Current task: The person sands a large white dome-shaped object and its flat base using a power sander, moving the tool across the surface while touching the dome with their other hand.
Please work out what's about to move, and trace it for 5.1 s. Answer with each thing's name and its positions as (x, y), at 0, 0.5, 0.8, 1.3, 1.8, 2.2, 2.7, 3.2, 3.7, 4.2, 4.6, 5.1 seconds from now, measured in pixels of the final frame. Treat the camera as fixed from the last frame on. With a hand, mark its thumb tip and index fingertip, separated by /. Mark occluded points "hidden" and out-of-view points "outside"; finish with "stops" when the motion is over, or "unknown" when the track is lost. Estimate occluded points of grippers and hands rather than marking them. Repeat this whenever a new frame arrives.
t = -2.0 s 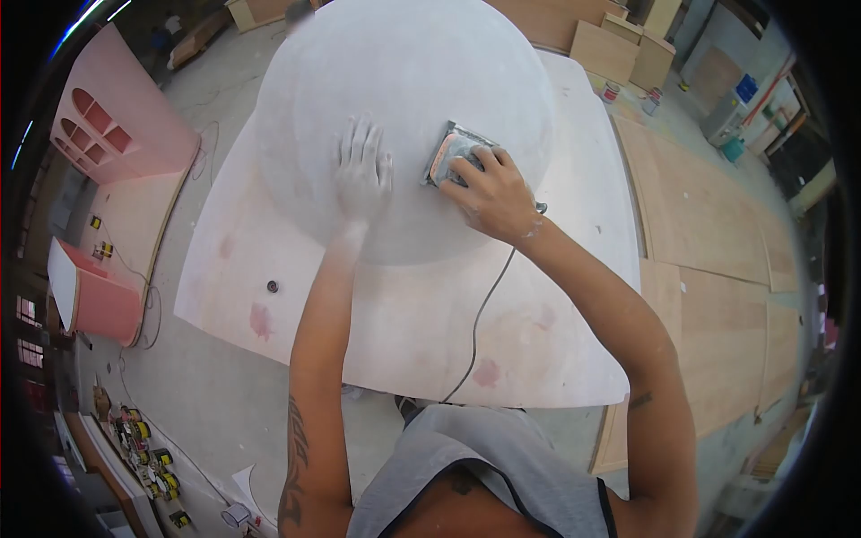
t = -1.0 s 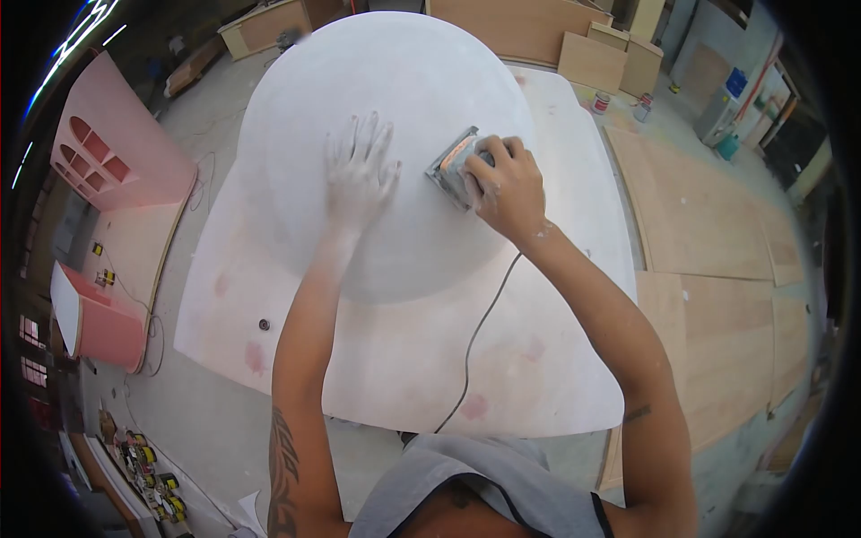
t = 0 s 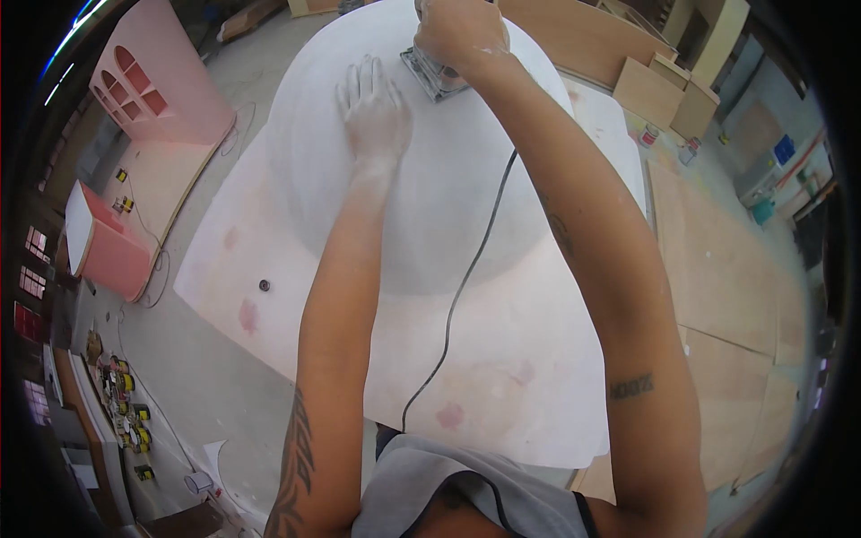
gray corded power sander: (437, 63) (429, 62) (411, 74) (359, 96) (421, 125) (434, 179) (441, 220) (505, 321) (512, 318) (513, 329) (506, 339) (486, 322)
left hand: (392, 84)/(375, 58) (369, 155)/(358, 119) (367, 174)/(351, 145) (313, 128)/(301, 101) (313, 84)/(309, 59) (360, 101)/(352, 65) (331, 137)/(351, 105) (377, 4)/outside (505, 81)/(515, 57) (343, 80)/(343, 39) (272, 47)/(269, 27) (240, 100)/(239, 80)
right hand: (431, 25)/(432, 16) (416, 19)/(421, 12) (398, 39)/(395, 32) (356, 67)/(358, 61) (446, 98)/(457, 97) (465, 164)/(475, 167) (449, 220)/(499, 187) (519, 320)/(532, 286) (514, 319)/(530, 291) (506, 324)/(538, 302) (475, 336)/(534, 322) (475, 328)/(515, 303)

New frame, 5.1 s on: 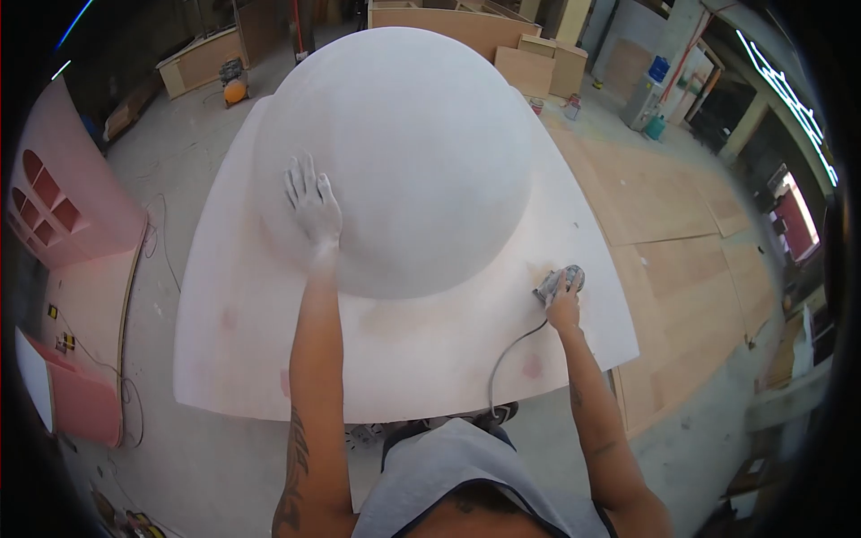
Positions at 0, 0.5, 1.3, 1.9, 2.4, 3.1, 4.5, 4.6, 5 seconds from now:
gray corded power sander: (558, 285) (538, 280) (536, 289) stops
left hand: (322, 176)/(306, 154) (369, 301)/(347, 293) (403, 182)/(395, 153) (436, 291)/(457, 278) (485, 166)/(498, 142) (410, 234)/(419, 196) (538, 173)/(541, 155) (539, 187)/(541, 172) (526, 223)/(534, 201)
right hand: (549, 294)/(566, 268) (543, 295)/(533, 274) (530, 369)/(542, 347) (531, 361)/(544, 343) (532, 359)/(545, 342) (532, 360)/(545, 341) (558, 378)/(560, 359) (587, 379)/(593, 361) (617, 461)/(611, 467)

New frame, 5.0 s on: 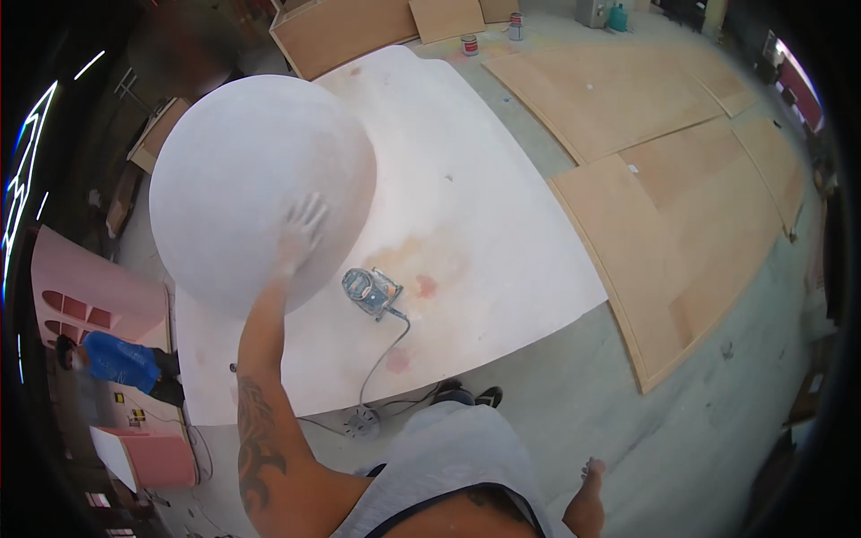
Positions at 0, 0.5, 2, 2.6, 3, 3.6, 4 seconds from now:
left hand: (323, 232)/(325, 204) (300, 189)/(278, 158) (635, 399)/(628, 405) (558, 422)/(555, 421) (539, 439)/(540, 434) (491, 470)/(490, 467) (400, 448)/(402, 443)
right hand: (593, 452)/(588, 458) (614, 390)/(613, 397) (600, 225)/(609, 234) (599, 253)/(607, 264) (507, 288)/(500, 281) (362, 318)/(349, 277) (358, 314)/(350, 279)

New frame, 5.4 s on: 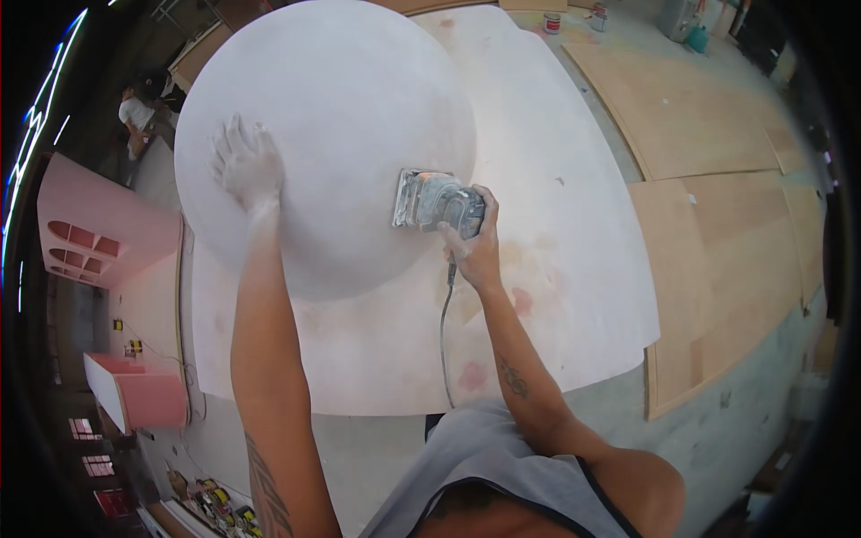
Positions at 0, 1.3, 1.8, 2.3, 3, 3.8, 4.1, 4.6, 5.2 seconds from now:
gray corded power sander: (437, 203) (390, 156) (434, 99) (329, 196) (442, 97) (348, 193) (412, 129) (439, 96) (340, 180)
left hand: (259, 125)/(233, 113) (252, 101)/(232, 92) (253, 99)/(233, 91) (251, 100)/(233, 88) stops
right hand: (439, 225)/(471, 193) (390, 178)/(405, 126) (435, 95)/(463, 72) (332, 237)/(312, 195) (439, 91)/(466, 72) (349, 222)/(347, 174) (410, 142)/(433, 96) (435, 94)/(466, 68) (345, 215)/(338, 164)

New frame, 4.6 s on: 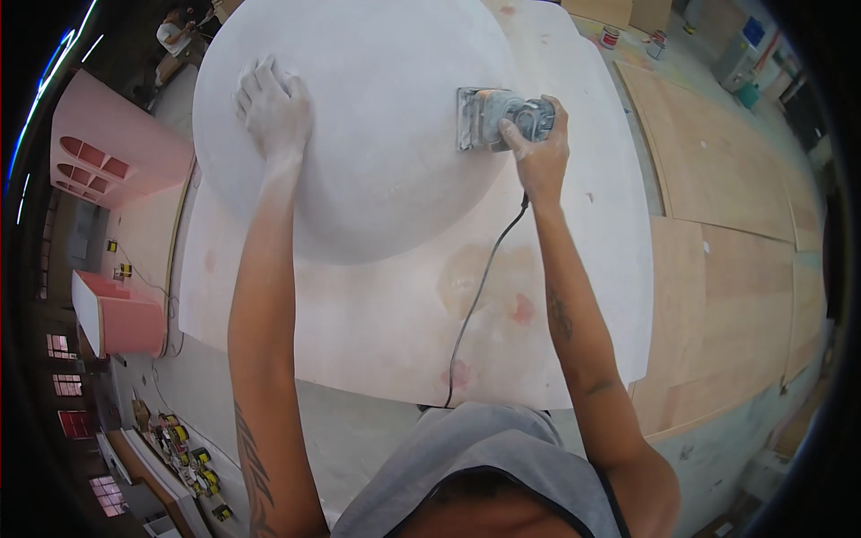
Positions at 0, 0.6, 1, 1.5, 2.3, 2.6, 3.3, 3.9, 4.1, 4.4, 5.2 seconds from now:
gray corded power sander: (503, 118) (381, 197) (495, 128) (452, 137) (462, 138) (511, 102) (416, 157) (504, 111) (438, 133) (355, 188) (508, 96)
left hand: (287, 73)/(268, 53) (285, 76)/(266, 55) (289, 74)/(270, 56) (291, 68)/(273, 50) (332, 80)/(322, 47) (338, 82)/(332, 47) (334, 78)/(328, 44) (338, 75)/(332, 42) (333, 76)/(330, 45) (315, 83)/(324, 56) (337, 146)/(331, 110)
right hand: (503, 123)/(543, 100) (380, 238)/(385, 191) (497, 142)/(531, 106) (449, 152)/(492, 115) (462, 157)/(501, 115) (513, 99)/(548, 82) (411, 188)/(435, 139) (505, 107)/(543, 91) (432, 146)/(479, 111) (348, 222)/(355, 180) (508, 87)/(550, 78)

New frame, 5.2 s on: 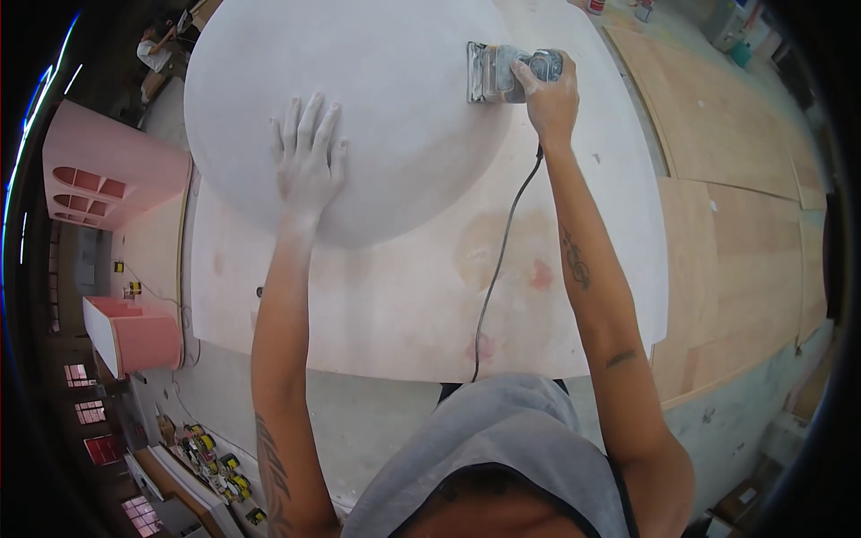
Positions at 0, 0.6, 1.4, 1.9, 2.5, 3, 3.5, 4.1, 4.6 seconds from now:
gray corded power sander: (513, 73) (356, 180) (515, 74) (369, 148) (426, 126) (511, 57) (371, 143) (427, 122) (511, 67)
left hand: (345, 138)/(335, 102) (288, 155)/(291, 121) (308, 156)/(292, 127) (283, 162)/(285, 132) (320, 177)/(333, 155) (328, 170)/(331, 143) (286, 161)/(292, 134) (338, 175)/(346, 148) (346, 176)/(359, 158)
right hand: (512, 64)/(552, 52) (355, 215)/(353, 174) (517, 65)/(554, 59) (365, 172)/(400, 126) (428, 133)/(470, 93) (510, 47)/(546, 46) (372, 167)/(400, 120) (428, 135)/(465, 94) (517, 53)/(550, 49)

